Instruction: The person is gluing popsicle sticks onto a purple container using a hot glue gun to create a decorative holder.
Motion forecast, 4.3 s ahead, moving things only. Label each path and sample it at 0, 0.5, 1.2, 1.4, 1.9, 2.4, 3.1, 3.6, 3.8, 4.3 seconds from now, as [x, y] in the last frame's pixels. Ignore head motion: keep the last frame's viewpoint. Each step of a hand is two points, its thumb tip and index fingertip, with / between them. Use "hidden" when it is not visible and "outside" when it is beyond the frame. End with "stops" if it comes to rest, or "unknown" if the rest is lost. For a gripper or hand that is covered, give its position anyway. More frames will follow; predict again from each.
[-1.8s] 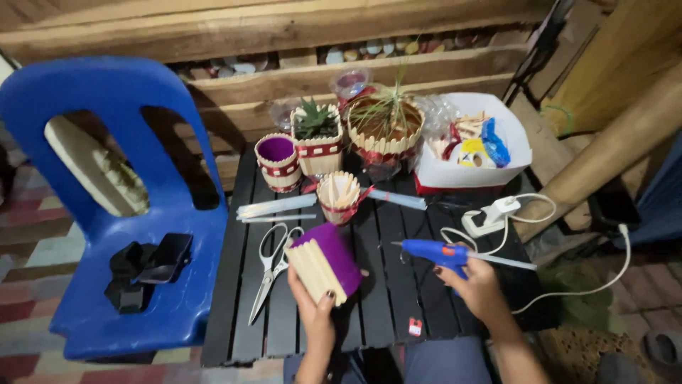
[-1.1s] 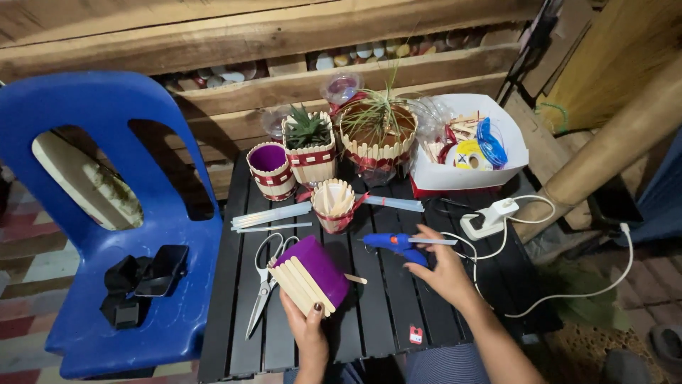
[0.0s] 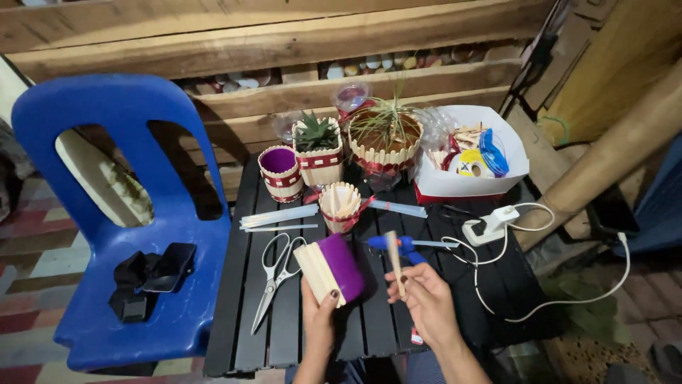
purple container with popsicle sticks: [329, 271] [341, 268] [345, 266] stops
wooden popsicle stick: [395, 263] [402, 263] [385, 289] [374, 289] [356, 268] stops
left hand: [334, 293]/[317, 265] [341, 288]/[326, 255] [345, 285]/[331, 255] stops
right hand: [405, 281]/[406, 279] [418, 280]/[411, 269] [411, 270]/[409, 256] [382, 261]/[375, 256] [357, 245]/[351, 239] [353, 244]/[348, 238] stops

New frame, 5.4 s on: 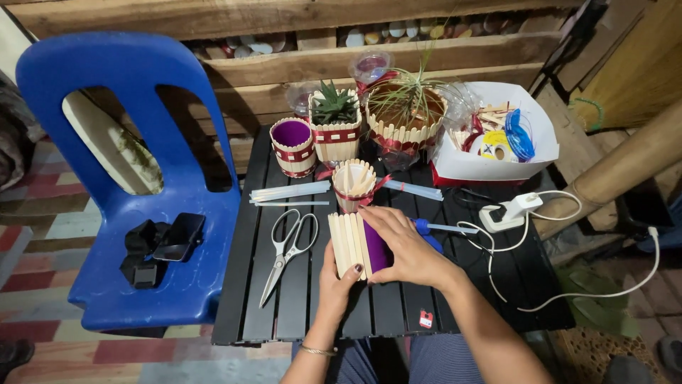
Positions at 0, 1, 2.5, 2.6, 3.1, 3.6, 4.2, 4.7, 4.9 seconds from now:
purple container with popsicle sticks: [358, 246] [358, 246] [385, 278] [386, 281] [387, 284] [384, 284] [397, 281] [404, 286] [403, 285]
wooden popsicle stick: [363, 246] [364, 249] [389, 255] [389, 275] [387, 291] [384, 287] [397, 284] [406, 291] [406, 291]
left hand: [358, 265]/[342, 232] [364, 268]/[340, 231] [370, 318]/[361, 300] [371, 317]/[363, 286] [360, 288]/[376, 285] [351, 280]/[368, 276] [372, 284]/[383, 271] [360, 291]/[393, 286] [360, 293]/[386, 279]
right hand: [367, 282]/[359, 211] [366, 282]/[361, 217] [402, 315]/[405, 247] [404, 320]/[413, 249] [419, 287]/[406, 248] [413, 309]/[411, 273] [430, 304]/[428, 283] [441, 305]/[437, 280] [440, 305]/[437, 281]

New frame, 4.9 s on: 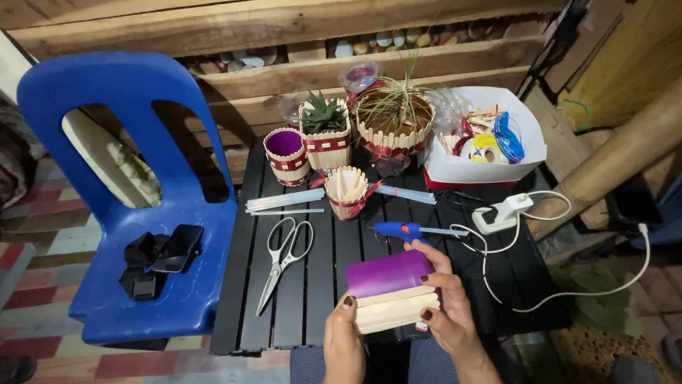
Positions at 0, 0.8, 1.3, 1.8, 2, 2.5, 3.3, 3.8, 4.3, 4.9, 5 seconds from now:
purple container with popsicle sticks: [392, 290] [386, 286] [386, 297] [390, 298] [391, 297] [389, 289] [384, 293] [385, 292] [386, 291] [368, 288] [362, 288]
wooden popsicle stick: [394, 295] [387, 296] [389, 292] [393, 298] [393, 298] [390, 294] [384, 295] [386, 294] [387, 292] [370, 284] [362, 283]
left hand: [350, 299]/[376, 285] [376, 297]/[381, 292] [340, 270]/[388, 279] [353, 295]/[386, 285] [357, 296]/[389, 284] [375, 305]/[384, 286] [371, 296]/[381, 284] [372, 294]/[383, 286] [366, 286]/[383, 291] [339, 279]/[361, 275] [324, 275]/[349, 279]
right hand: [427, 308]/[423, 285] [442, 298]/[409, 243] [434, 283]/[399, 254] [427, 291]/[408, 255] [421, 288]/[407, 256] [425, 292]/[406, 254] [426, 284]/[403, 263] [427, 283]/[403, 262] [432, 280]/[403, 253] [527, 260]/[515, 252] [656, 252]/[669, 231]

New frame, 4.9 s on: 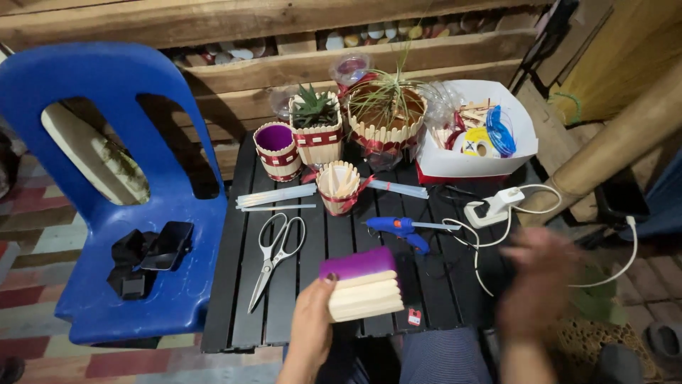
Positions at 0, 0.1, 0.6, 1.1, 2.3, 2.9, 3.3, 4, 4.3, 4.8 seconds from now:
purple container with popsicle sticks: [361, 284] [356, 283] [391, 280] [400, 289] [393, 288] stops
wooden popsicle stick: [363, 279] [356, 279] [395, 281] [402, 289] [395, 291] stops
left hand: [332, 275]/[355, 270] [317, 271]/[342, 274] [354, 272]/[381, 276] [364, 278]/[388, 288] [372, 291]/[388, 286] [373, 280]/[394, 275] stops
right hand: [519, 253]/[508, 246] [645, 244]/[658, 224] [429, 314]/[447, 258] [411, 320]/[428, 265] [405, 319]/[418, 269] [404, 318]/[415, 266] stops

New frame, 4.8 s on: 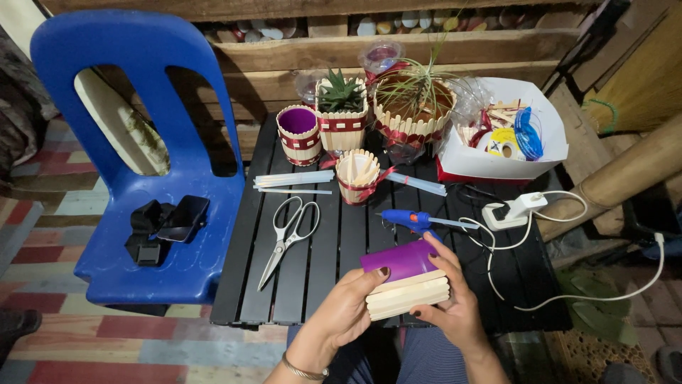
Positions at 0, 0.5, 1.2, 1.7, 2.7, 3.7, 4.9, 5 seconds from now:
purple container with popsicle sticks: [404, 278] [387, 283] [356, 250] [356, 242] [361, 248] [352, 235] [361, 231] [364, 232]
blue hot glue gun: [412, 221] [412, 221] [412, 221] [412, 221] [412, 221] [412, 221] [428, 228] [428, 231]
wooden popsicle stick: [406, 282] [387, 293] [361, 252] [359, 244] [367, 254] [348, 236] [358, 231] [363, 233]
left hand: [388, 270]/[408, 268] [377, 273]/[388, 274] [316, 242]/[320, 224] [353, 264]/[334, 223] [360, 269]/[342, 226] [355, 261]/[339, 231] [352, 249]/[344, 216] [358, 251]/[344, 218]
right hand: [415, 310]/[426, 258] [414, 318]/[411, 254] [353, 273]/[371, 226] [362, 250]/[371, 214] [375, 240]/[372, 234] [459, 245]/[460, 260] [423, 246]/[409, 242] [425, 251]/[415, 246]

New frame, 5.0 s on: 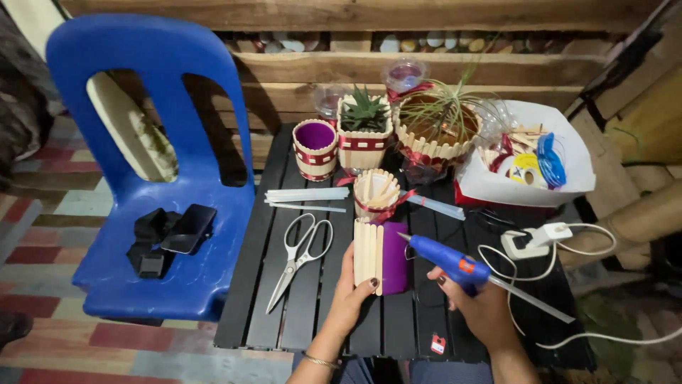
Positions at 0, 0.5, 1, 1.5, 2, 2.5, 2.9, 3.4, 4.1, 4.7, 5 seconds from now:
blue hot glue gun: [450, 261] [442, 271] [439, 269] [438, 269] [438, 266] [449, 273] [441, 269] [434, 265] [430, 273] [429, 276] [429, 260]
right hand: [445, 281]/[435, 276] [438, 286]/[439, 272] [432, 285]/[436, 271] [431, 287]/[435, 270] [430, 283]/[436, 265] [437, 288]/[431, 279] [433, 285]/[429, 280] [428, 280]/[429, 267] [425, 293]/[430, 271] [423, 295]/[433, 272] [423, 283]/[432, 258]

